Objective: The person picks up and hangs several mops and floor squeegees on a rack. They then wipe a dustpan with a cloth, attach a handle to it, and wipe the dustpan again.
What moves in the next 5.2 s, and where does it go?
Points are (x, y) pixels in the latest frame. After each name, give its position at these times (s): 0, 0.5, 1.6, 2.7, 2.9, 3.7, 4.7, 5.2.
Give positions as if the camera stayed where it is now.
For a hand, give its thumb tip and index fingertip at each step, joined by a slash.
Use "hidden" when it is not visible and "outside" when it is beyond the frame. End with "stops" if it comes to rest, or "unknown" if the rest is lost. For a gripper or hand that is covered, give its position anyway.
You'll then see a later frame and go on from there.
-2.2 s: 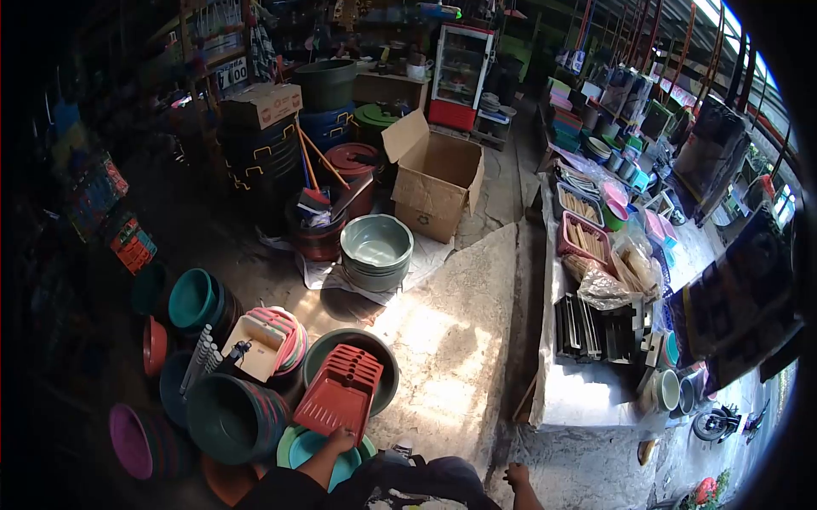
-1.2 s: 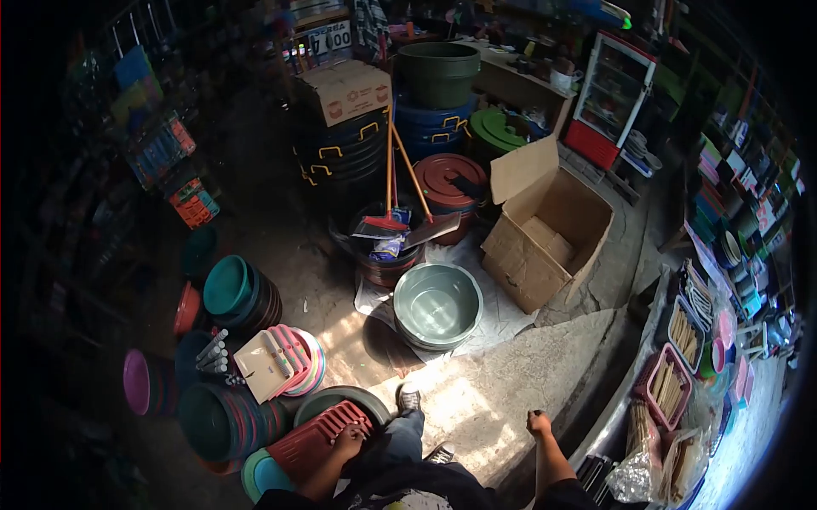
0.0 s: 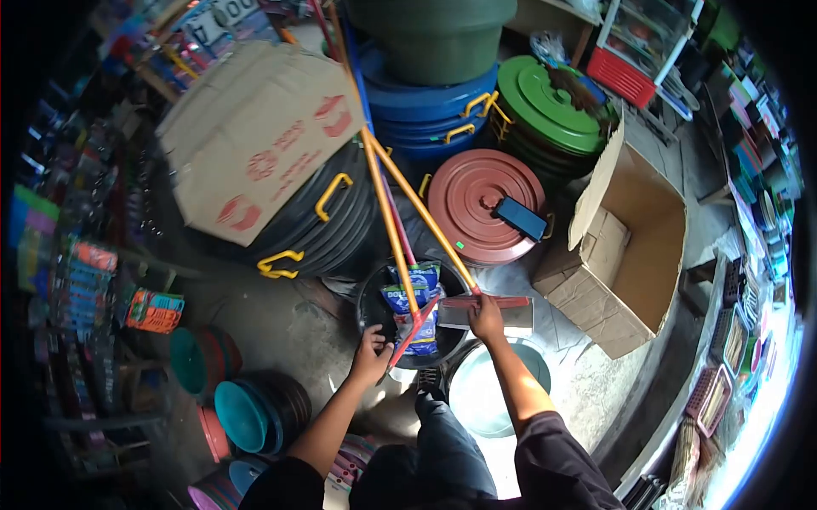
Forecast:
orange-handled floor squeegee: (391, 236) (378, 205) (417, 90) (172, 332) (202, 471) hidden hidden hidden
orange-handled floor squeegee: (428, 221) (407, 204) (453, 115) (411, 162) (415, 236) hidden hidden hidden
left hand: (392, 348)/(380, 328) (422, 305)/(415, 297) (413, 306)/(409, 300) outside outside outside unknown
right hand: (471, 307)/(479, 295) (457, 278)/(463, 278) (499, 306)/(509, 315) (457, 465)/(472, 456) (490, 483)/(496, 474) outside outside unknown

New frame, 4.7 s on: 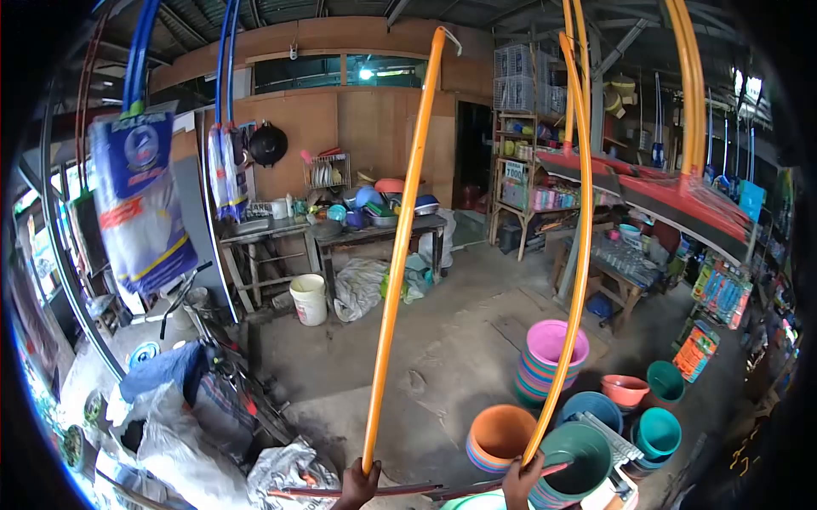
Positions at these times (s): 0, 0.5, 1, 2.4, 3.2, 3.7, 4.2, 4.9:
orange-handled floor squeegee: (396, 274) (405, 219) (463, 186) (487, 135) (469, 137) (464, 141) (457, 137) (475, 139)
orange-handled floor squeegee: (581, 274) (526, 201) (514, 165) (524, 2) outside outside outside (524, 5)
left hand: (379, 465)/(370, 467) (385, 370)/(381, 370) (413, 303)/(411, 307) (455, 235)/(453, 237) (446, 232)/(444, 234) (445, 238)/(442, 238) (438, 238)/(435, 239) (435, 249)/(432, 245)
right hand: (520, 460)/(530, 450) (506, 379)/(518, 371) (505, 319)/(514, 317) (538, 37)/(542, 24) (533, 26)/(536, 8) (530, 33)/(537, 19) (532, 32)/(539, 15) (537, 47)/(542, 27)

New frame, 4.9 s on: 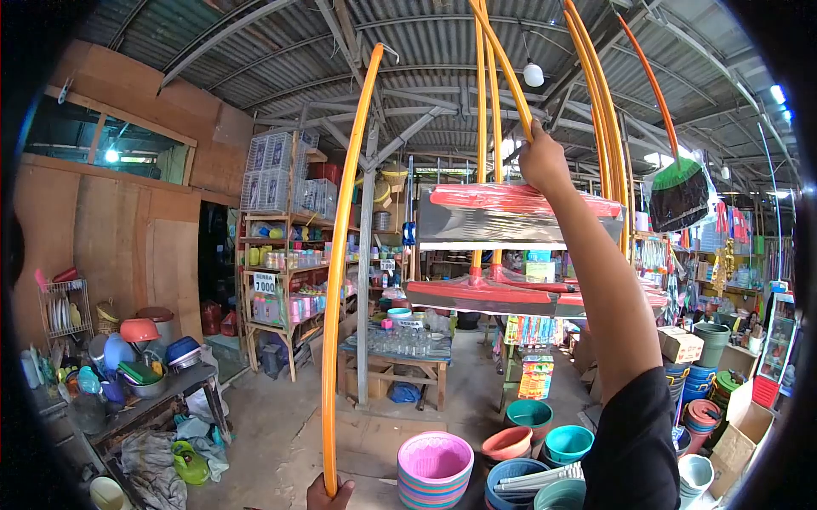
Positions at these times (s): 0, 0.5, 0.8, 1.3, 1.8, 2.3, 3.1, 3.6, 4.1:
orange-handled floor squeegee: (334, 280) (344, 279) (340, 283) (323, 284) (341, 320) (414, 303) (557, 180) (561, 107) (553, 75)
orange-handled floor squeegee: (514, 84) (509, 85) (515, 109) (519, 181) (503, 219) (511, 184) (511, 184) (511, 184) (513, 190)
left hand: (350, 485)/(342, 483) (351, 486)/(343, 487) (352, 488)/(343, 490) (357, 489)/(346, 493) (375, 471)/(368, 472) (427, 428)/(429, 427) (483, 309)/(469, 289) (489, 310)/(469, 268) (506, 320)/(490, 299)
right hand: (530, 148)/(537, 123) (521, 145)/(530, 121) (528, 167)/(536, 143) (517, 263)/(535, 233) (491, 297)/(509, 263) (445, 433)/(449, 390) (569, 290)/(585, 251) (593, 197)/(597, 165) (584, 156)/(587, 128)

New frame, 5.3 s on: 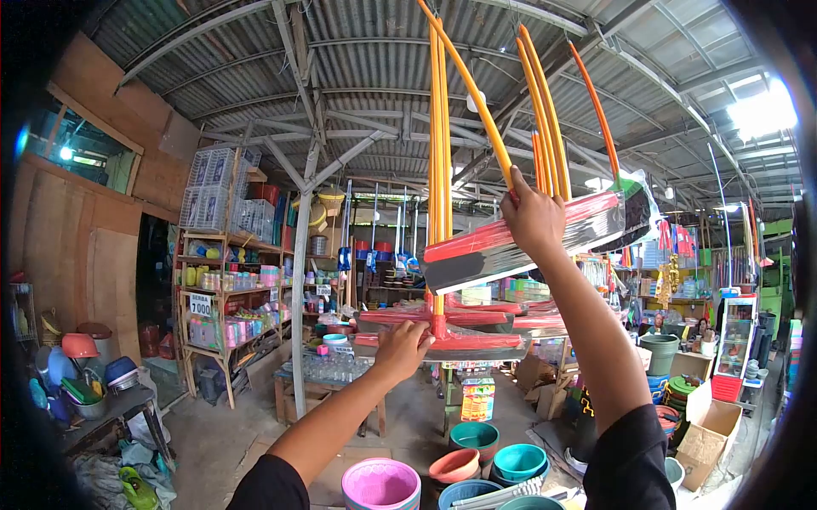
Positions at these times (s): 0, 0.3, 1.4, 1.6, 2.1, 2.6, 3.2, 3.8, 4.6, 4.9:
orange-handled floor squeegee: (485, 115) (487, 124) (490, 133) (492, 153) (467, 193) (431, 229) (398, 238) hidden hidden hidden
orange-handled floor squeegee: (438, 210) (441, 211) (442, 214) (440, 216) (449, 217) (429, 238) hidden hidden hidden hidden
left hand: (432, 341)/(424, 326) (435, 342)/(427, 326) (432, 341)/(426, 327) (424, 349)/(418, 331) (405, 355)/(407, 340) (386, 437)/(368, 406) outside unknown
right hand: (511, 200)/(518, 171) (509, 210)/(518, 181) (520, 225)/(528, 196) (519, 255)/(529, 222) (469, 310)/(492, 272) (408, 349)/(428, 303) unknown

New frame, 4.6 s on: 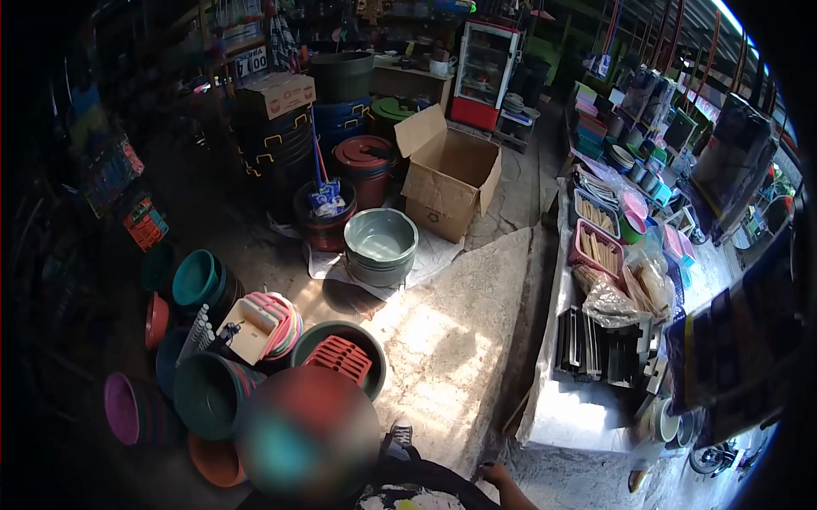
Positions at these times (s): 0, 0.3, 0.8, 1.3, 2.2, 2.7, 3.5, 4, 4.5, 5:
blue-handled packaged mop: (315, 156) (315, 156) (315, 156) (315, 156) (315, 156) (315, 156) (321, 128) (320, 98) (329, 61) (323, 51)
red-handled packaged mop: (322, 159) (322, 159) (322, 159) (322, 159) (322, 159) (321, 160) (313, 126) (313, 102) (326, 68) (316, 53)
left hand: (346, 450)/(342, 450) (363, 354)/(359, 352) (358, 343)/(361, 347) (336, 311)/(331, 310) (282, 190)/(282, 192) (290, 164)/(289, 166) (292, 161)/(293, 163) (292, 150)/(293, 151) (313, 126)/(311, 118) (288, 112)/(290, 112)
right hand: (479, 468)/(482, 466) (496, 420)/(499, 420) (480, 319)/(483, 322) (435, 239)/(437, 239) (339, 196)/(344, 200) (316, 174)/(326, 175) (323, 149)/(327, 148) (324, 130)/(328, 127) (318, 99)/(324, 95) (286, 98)/(292, 96)

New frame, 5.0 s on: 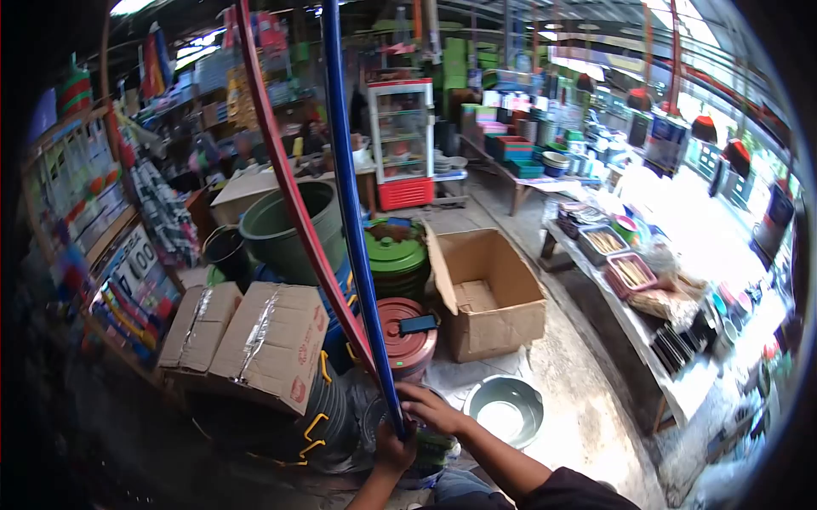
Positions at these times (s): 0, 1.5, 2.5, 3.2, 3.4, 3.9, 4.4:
blue-handled packaged mop: (354, 236) (763, 281) hidden hidden hidden hidden hidden
red-handled packaged mop: (310, 236) (784, 329) hidden hidden hidden hidden hidden
left hand: (415, 423)/(410, 417) (700, 376)/(704, 370) (751, 410)/(753, 407) unknown
right hand: (403, 408)/(390, 388) (723, 413)/(725, 416) unknown

